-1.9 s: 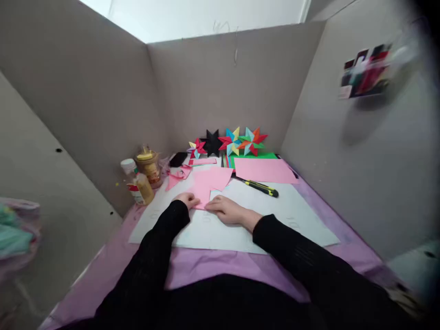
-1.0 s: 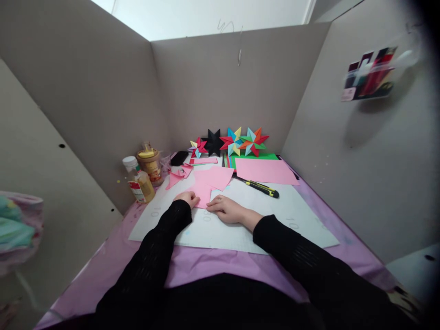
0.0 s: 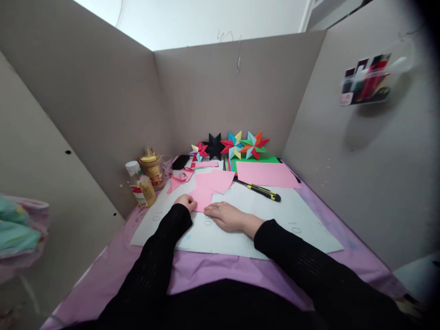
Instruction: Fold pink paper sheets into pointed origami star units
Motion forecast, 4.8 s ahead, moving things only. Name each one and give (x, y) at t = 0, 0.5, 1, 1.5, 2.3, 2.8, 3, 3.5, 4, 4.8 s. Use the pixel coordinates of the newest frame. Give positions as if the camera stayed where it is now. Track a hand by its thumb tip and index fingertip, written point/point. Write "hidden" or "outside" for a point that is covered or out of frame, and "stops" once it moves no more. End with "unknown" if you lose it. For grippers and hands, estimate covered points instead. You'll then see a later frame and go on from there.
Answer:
small creased pink paper: (201, 199) (201, 199) (201, 199) (197, 199) (198, 199) (198, 199) (198, 200) (196, 197) (215, 194) (211, 202)
left hand: (196, 202)/(194, 207) (196, 202)/(193, 206) (196, 201)/(193, 198) (199, 224)/(196, 208) (211, 228)/(206, 209) (198, 225)/(188, 210) (194, 223)/(180, 212) (196, 217)/(193, 205) (208, 193)/(201, 180) (207, 197)/(205, 197)
right hand: (213, 218)/(202, 214) (214, 219)/(203, 214) (214, 220)/(205, 216) (214, 220)/(205, 216) (215, 216)/(206, 214) (215, 216)/(207, 216) (214, 216)/(207, 216) (209, 216)/(205, 211) (231, 192)/(230, 188) (227, 195)/(226, 192)

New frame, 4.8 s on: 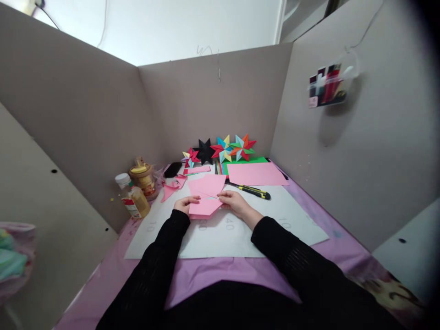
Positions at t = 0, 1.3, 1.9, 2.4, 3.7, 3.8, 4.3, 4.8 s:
left hand: (199, 202)/(198, 203) (218, 231)/(217, 210) (226, 231)/(217, 210) (219, 218)/(210, 202) (217, 217)/(213, 202) (218, 219)/(215, 204) (216, 230)/(210, 211) (214, 216)/(204, 197)
right hand: (218, 199)/(218, 196) (217, 215)/(214, 215) (221, 217)/(224, 219) (221, 215)/(224, 219) (222, 216)/(216, 211) (222, 216)/(215, 212) stops

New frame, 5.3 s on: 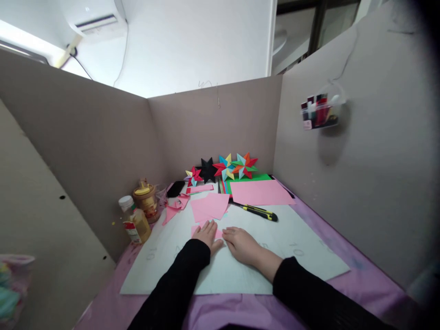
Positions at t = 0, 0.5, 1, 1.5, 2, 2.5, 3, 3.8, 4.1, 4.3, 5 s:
small creased pink paper: (207, 232) (208, 231) (209, 230) (209, 231) (207, 231) (204, 227) (206, 211) (209, 219) (209, 226) (211, 225) (207, 225)
left hand: (222, 240)/(216, 223) (216, 237)/(209, 221) (214, 235)/(207, 222) (204, 230)/(198, 218) (208, 243)/(202, 218) (196, 231)/(202, 230) (200, 230)/(203, 221) (198, 221)/(196, 220) (200, 226)/(199, 219) (200, 229)/(203, 220) (202, 230)/(202, 222)
right hand: (227, 240)/(221, 239) (218, 238)/(216, 231) (216, 237)/(213, 229) (220, 240)/(221, 232) (220, 239)/(218, 234) (220, 239)/(213, 239) (221, 229)/(212, 217) (223, 219)/(225, 219) (225, 225)/(222, 221) (227, 225)/(224, 221) (224, 223)/(220, 219)

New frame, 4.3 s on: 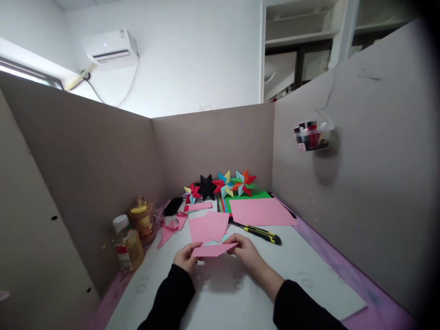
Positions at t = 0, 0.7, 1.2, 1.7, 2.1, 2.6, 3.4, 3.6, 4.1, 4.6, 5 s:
small creased pink paper: (211, 250) (207, 249) (210, 256) (208, 258) (209, 239) (211, 236) (210, 238) (210, 239) (211, 253) (213, 256) (214, 260)
left hand: (200, 255)/(202, 244) (202, 255)/(202, 246) (208, 265)/(206, 253) (208, 264)/(207, 252) (203, 252)/(199, 251) (204, 250)/(201, 249) (203, 249)/(196, 253) (202, 248)/(194, 253) (205, 253)/(206, 243) (205, 253)/(207, 250) (214, 259)/(214, 260)
right hand: (229, 250)/(226, 246) (225, 248)/(221, 243) (228, 253)/(225, 247) (227, 256)/(223, 249) (230, 245)/(231, 244) (232, 240)/(235, 235) (228, 243)/(227, 247) (229, 243)/(229, 249) (224, 254)/(222, 257) (224, 253)/(222, 256) (217, 259)/(217, 262)

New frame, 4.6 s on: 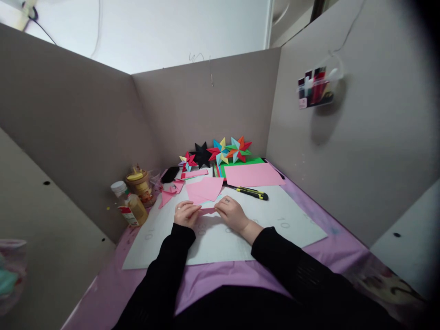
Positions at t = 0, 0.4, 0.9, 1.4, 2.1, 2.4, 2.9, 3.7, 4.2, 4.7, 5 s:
small creased pink paper: (206, 211) (208, 214) (211, 209) (212, 223) (205, 210) (202, 205) (208, 203) (206, 197) (207, 192) (216, 190) (222, 188)
left hand: (199, 209)/(201, 207) (207, 213)/(207, 214) (203, 211)/(203, 213) (206, 213)/(204, 217) unknown
right hand: (216, 208)/(214, 210) (210, 213)/(210, 215) (222, 194)/(222, 199) (213, 205)/(217, 208) (214, 211)/(216, 214) (212, 210)/(212, 202) (219, 198)/(218, 196) (220, 198)/(225, 188) (214, 202)/(219, 191) (209, 205)/(212, 201) (213, 202)/(215, 197)

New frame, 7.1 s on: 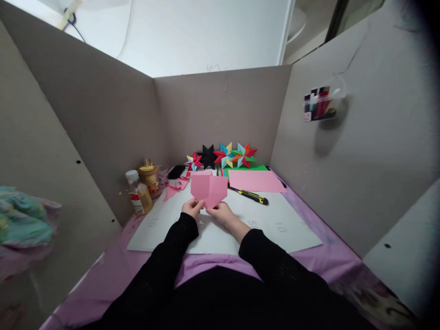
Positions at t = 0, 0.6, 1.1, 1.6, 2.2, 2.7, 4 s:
small creased pink paper: (209, 190) (206, 190) (204, 193) (203, 212) stops
left hand: (204, 201)/(201, 207) (205, 204)/(200, 207) (203, 204)/(200, 202) (199, 224)/(204, 221) (205, 231)/(215, 229) (208, 231)/(216, 233) (212, 226)/(213, 224)
right hand: (206, 210)/(207, 212) (207, 210)/(209, 213) (226, 196)/(224, 189) (215, 219)/(209, 221) (217, 212)/(213, 213) (219, 210)/(217, 210) (209, 207)/(209, 208)

